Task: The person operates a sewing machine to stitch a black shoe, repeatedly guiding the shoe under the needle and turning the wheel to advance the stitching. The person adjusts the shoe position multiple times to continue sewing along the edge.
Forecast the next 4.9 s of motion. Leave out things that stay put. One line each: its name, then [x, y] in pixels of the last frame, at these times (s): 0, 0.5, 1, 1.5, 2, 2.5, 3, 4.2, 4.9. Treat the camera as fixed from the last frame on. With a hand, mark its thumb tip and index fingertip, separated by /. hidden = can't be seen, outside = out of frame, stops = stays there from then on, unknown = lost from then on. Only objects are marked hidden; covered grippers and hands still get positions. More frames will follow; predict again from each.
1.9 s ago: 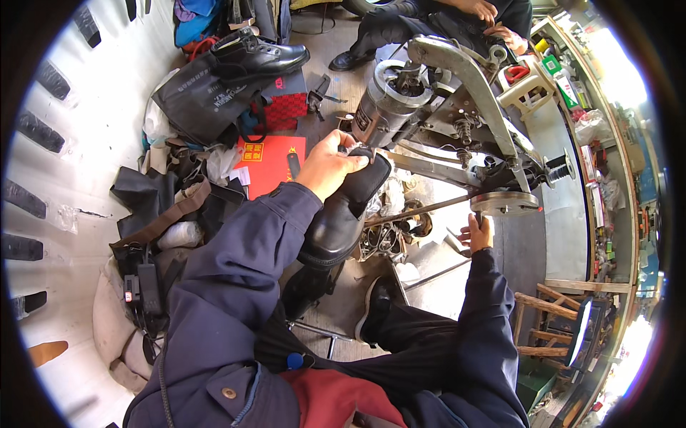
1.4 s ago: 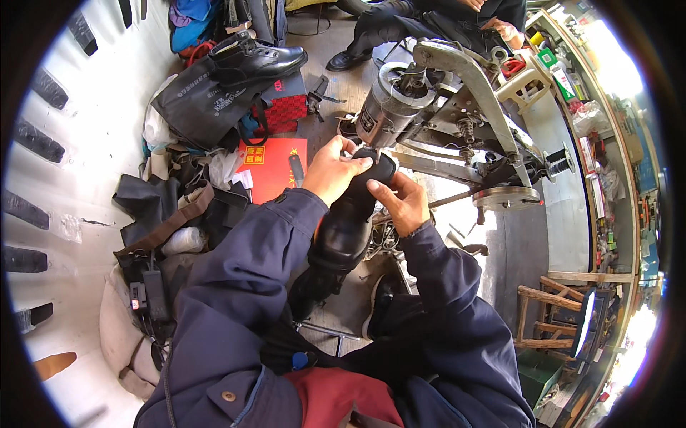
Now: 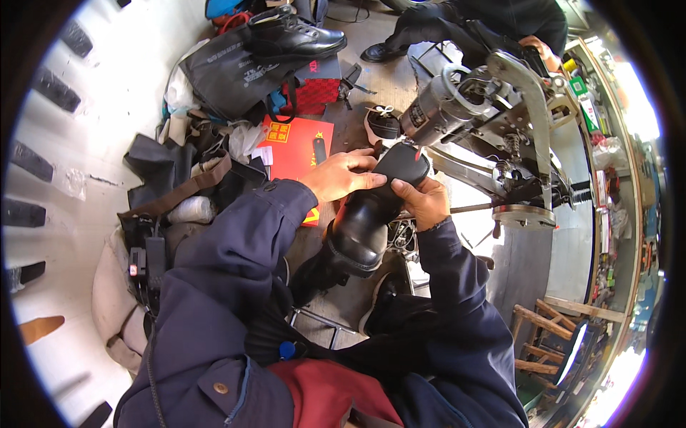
black leather shoe: [370, 211] [373, 210] [375, 214] [378, 214] [383, 214] [383, 212] [381, 211] [386, 208] [384, 206]
left hand: [382, 182]/[379, 172] [388, 183]/[382, 172] [386, 185]/[376, 181] [387, 184]/[379, 179] [390, 186]/[378, 182] [386, 182]/[379, 182] [382, 179]/[373, 184] stops
right hand: [396, 181]/[396, 182] [400, 182]/[398, 176] [400, 182]/[400, 179] [402, 183]/[402, 179] [411, 159]/[433, 164] [433, 150]/[432, 151] [495, 227]/[501, 232] [501, 217]/[499, 212] [528, 219]/[524, 221]

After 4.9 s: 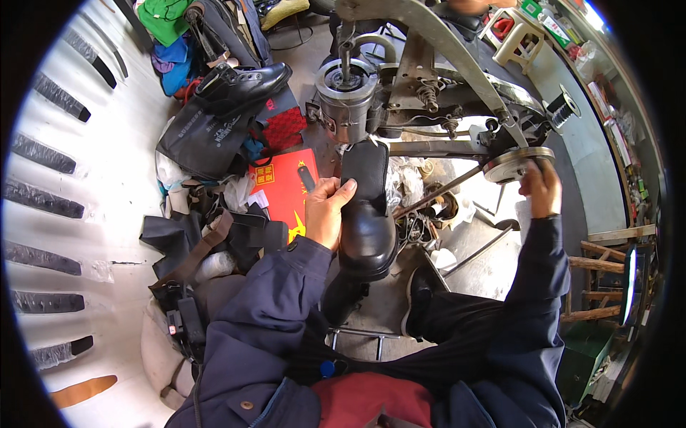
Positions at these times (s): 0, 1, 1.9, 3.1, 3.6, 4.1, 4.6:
black leather shoe: [366, 211] [357, 211] [357, 209] [343, 208] stops
left hand: [353, 183]/[348, 196] [349, 178]/[346, 190] [351, 176]/[350, 183] [350, 168]/[346, 164] [350, 166]/[341, 159] [349, 165]/[342, 158] [352, 166]/[346, 161]
right hand: [527, 165]/[525, 169] [494, 186]/[494, 184] [542, 164]/[537, 166] [528, 165]/[524, 169] [492, 182]/[491, 184] [517, 181]/[518, 183] [545, 167]/[544, 173]

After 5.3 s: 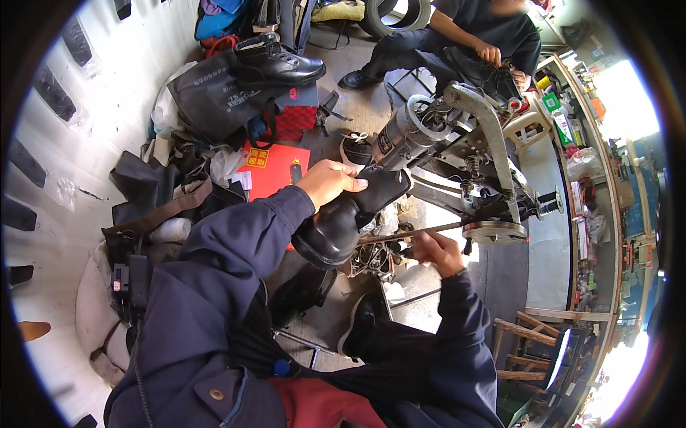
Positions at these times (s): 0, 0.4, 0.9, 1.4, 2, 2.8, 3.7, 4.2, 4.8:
black leather shoe: [345, 214] [346, 217] [345, 215] [339, 210] [340, 206] [358, 222] [363, 226] [364, 222] [366, 221]
left hand: [363, 185]/[355, 175] [361, 182]/[359, 189] [355, 182]/[356, 186] [347, 183]/[351, 189] [342, 189]/[350, 191] [357, 193]/[353, 197] stops
right hand: [425, 235]/[418, 239] [384, 189]/[380, 194] [357, 206]/[368, 202] [352, 200]/[354, 196] [354, 198]/[352, 198] [374, 203]/[376, 196] [401, 175]/[407, 178] [422, 201]/[427, 194] [457, 243]/[466, 246]

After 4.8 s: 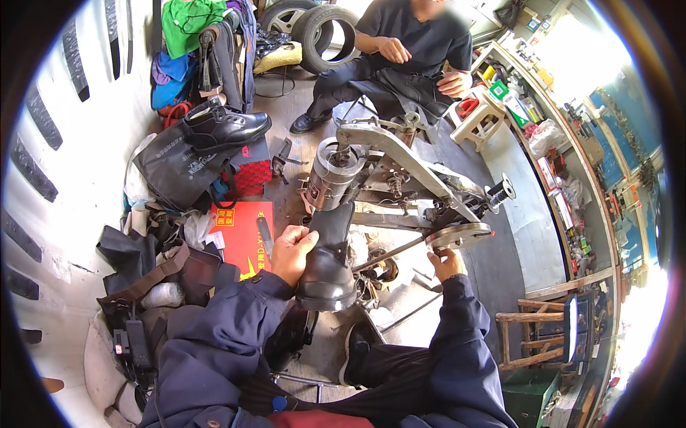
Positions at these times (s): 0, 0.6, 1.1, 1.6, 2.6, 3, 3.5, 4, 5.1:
left hand: [314, 234]/[312, 241] [315, 235]/[308, 242] [316, 232]/[309, 242] [313, 229]/[309, 241] [311, 226]/[304, 238] [314, 226]/[306, 238] [310, 222]/[306, 232] stops
right hand: [429, 256]/[439, 256] [460, 238]/[460, 241] [442, 255]/[442, 254] [463, 246]/[466, 247] [478, 236]/[477, 238] [421, 256]/[422, 249] [428, 258]/[434, 251] [460, 248]/[462, 249] [424, 255]/[435, 256]

